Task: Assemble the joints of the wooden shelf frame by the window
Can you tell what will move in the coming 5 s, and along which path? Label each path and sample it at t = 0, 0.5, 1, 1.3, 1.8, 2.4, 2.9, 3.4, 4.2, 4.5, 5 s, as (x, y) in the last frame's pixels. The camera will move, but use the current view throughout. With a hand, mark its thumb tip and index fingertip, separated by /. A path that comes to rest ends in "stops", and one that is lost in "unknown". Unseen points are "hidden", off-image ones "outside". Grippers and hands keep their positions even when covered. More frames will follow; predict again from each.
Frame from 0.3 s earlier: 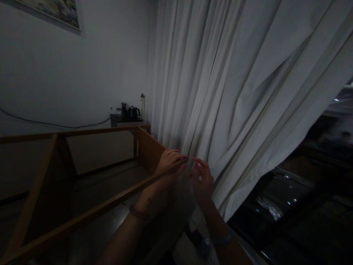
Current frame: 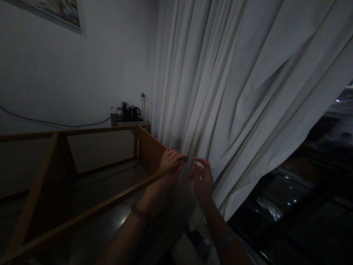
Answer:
left hand: (183, 163)/(188, 160) (183, 162)/(188, 160) (181, 168)/(188, 160) (182, 167)/(187, 160) (185, 163)/(186, 165) (185, 163)/(186, 165) (185, 163)/(189, 162) (184, 163)/(188, 162) (184, 165)/(188, 162) (184, 165)/(187, 166) (186, 163)/(185, 166)
right hand: (195, 165)/(193, 161) (192, 173)/(189, 165) (192, 172)/(189, 173) (191, 171)/(187, 176) (192, 170)/(186, 178) (196, 170)/(193, 175) (195, 169)/(193, 171) (193, 170)/(192, 169) (191, 171)/(188, 180) (191, 169)/(183, 180) (191, 171)/(184, 175)

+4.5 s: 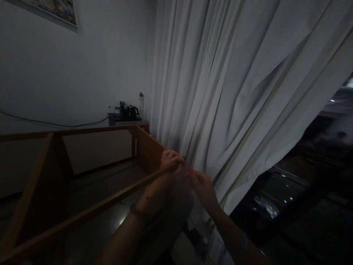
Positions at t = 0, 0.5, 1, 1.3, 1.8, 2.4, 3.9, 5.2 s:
left hand: (182, 164)/(185, 166) (184, 162)/(183, 166) (184, 162)/(183, 165) (180, 162)/(187, 161) (180, 164)/(188, 161) (182, 163)/(187, 161) (183, 163)/(184, 154) (182, 163)/(182, 164)
right hand: (189, 168)/(181, 180) (189, 171)/(182, 175) (193, 178)/(185, 173) (188, 176)/(183, 173) (190, 169)/(183, 168) (190, 169)/(182, 173) (199, 172)/(190, 178) (189, 171)/(182, 174)

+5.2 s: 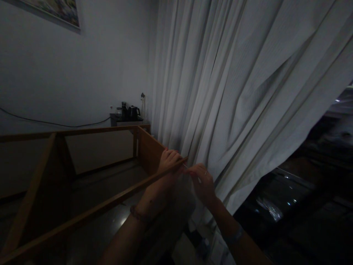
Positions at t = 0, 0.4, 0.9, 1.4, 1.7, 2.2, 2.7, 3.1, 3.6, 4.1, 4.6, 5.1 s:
right hand: (191, 172)/(184, 175) (192, 169)/(182, 175) (194, 164)/(185, 171) (193, 168)/(193, 165) (189, 172)/(190, 173) (190, 169)/(187, 179) (192, 168)/(189, 184) (193, 167)/(188, 179) (192, 168)/(188, 176) (191, 169)/(188, 170) (194, 167)/(191, 166) (195, 169)/(191, 167)

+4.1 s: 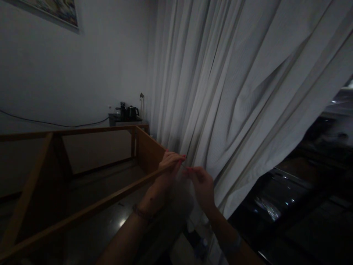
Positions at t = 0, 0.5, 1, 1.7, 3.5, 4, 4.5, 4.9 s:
left hand: (182, 160)/(186, 160) (180, 164)/(186, 160) (180, 163)/(186, 160) (181, 162)/(186, 160) (143, 197)/(144, 182) (125, 196)/(118, 195) (129, 191)/(128, 190) (150, 219)/(151, 221)

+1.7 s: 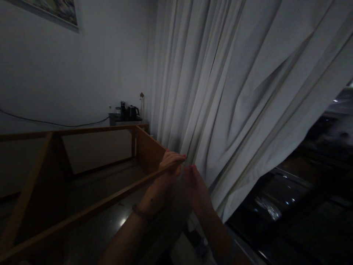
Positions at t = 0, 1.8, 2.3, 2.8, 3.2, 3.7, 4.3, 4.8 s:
left hand: (181, 162)/(186, 160) (144, 197)/(145, 182) (126, 196)/(118, 195) (129, 191)/(128, 190) (151, 219)/(152, 221) (145, 236)/(145, 214) (148, 244)/(149, 224) (166, 244)/(167, 223)

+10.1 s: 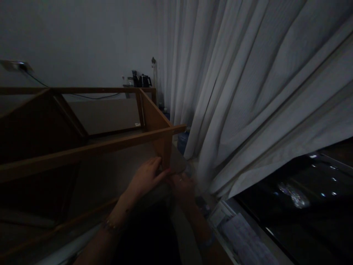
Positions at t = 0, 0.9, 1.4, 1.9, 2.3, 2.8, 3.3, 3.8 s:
left hand: (169, 169)/(166, 161) (163, 174)/(160, 172) unknown
right hand: (168, 178)/(170, 180) (174, 180)/(169, 183) (175, 178)/(170, 182) (172, 176)/(171, 182) (169, 176)/(172, 169) (173, 173)/(171, 169) (173, 173)/(172, 169) (173, 175)/(173, 167)

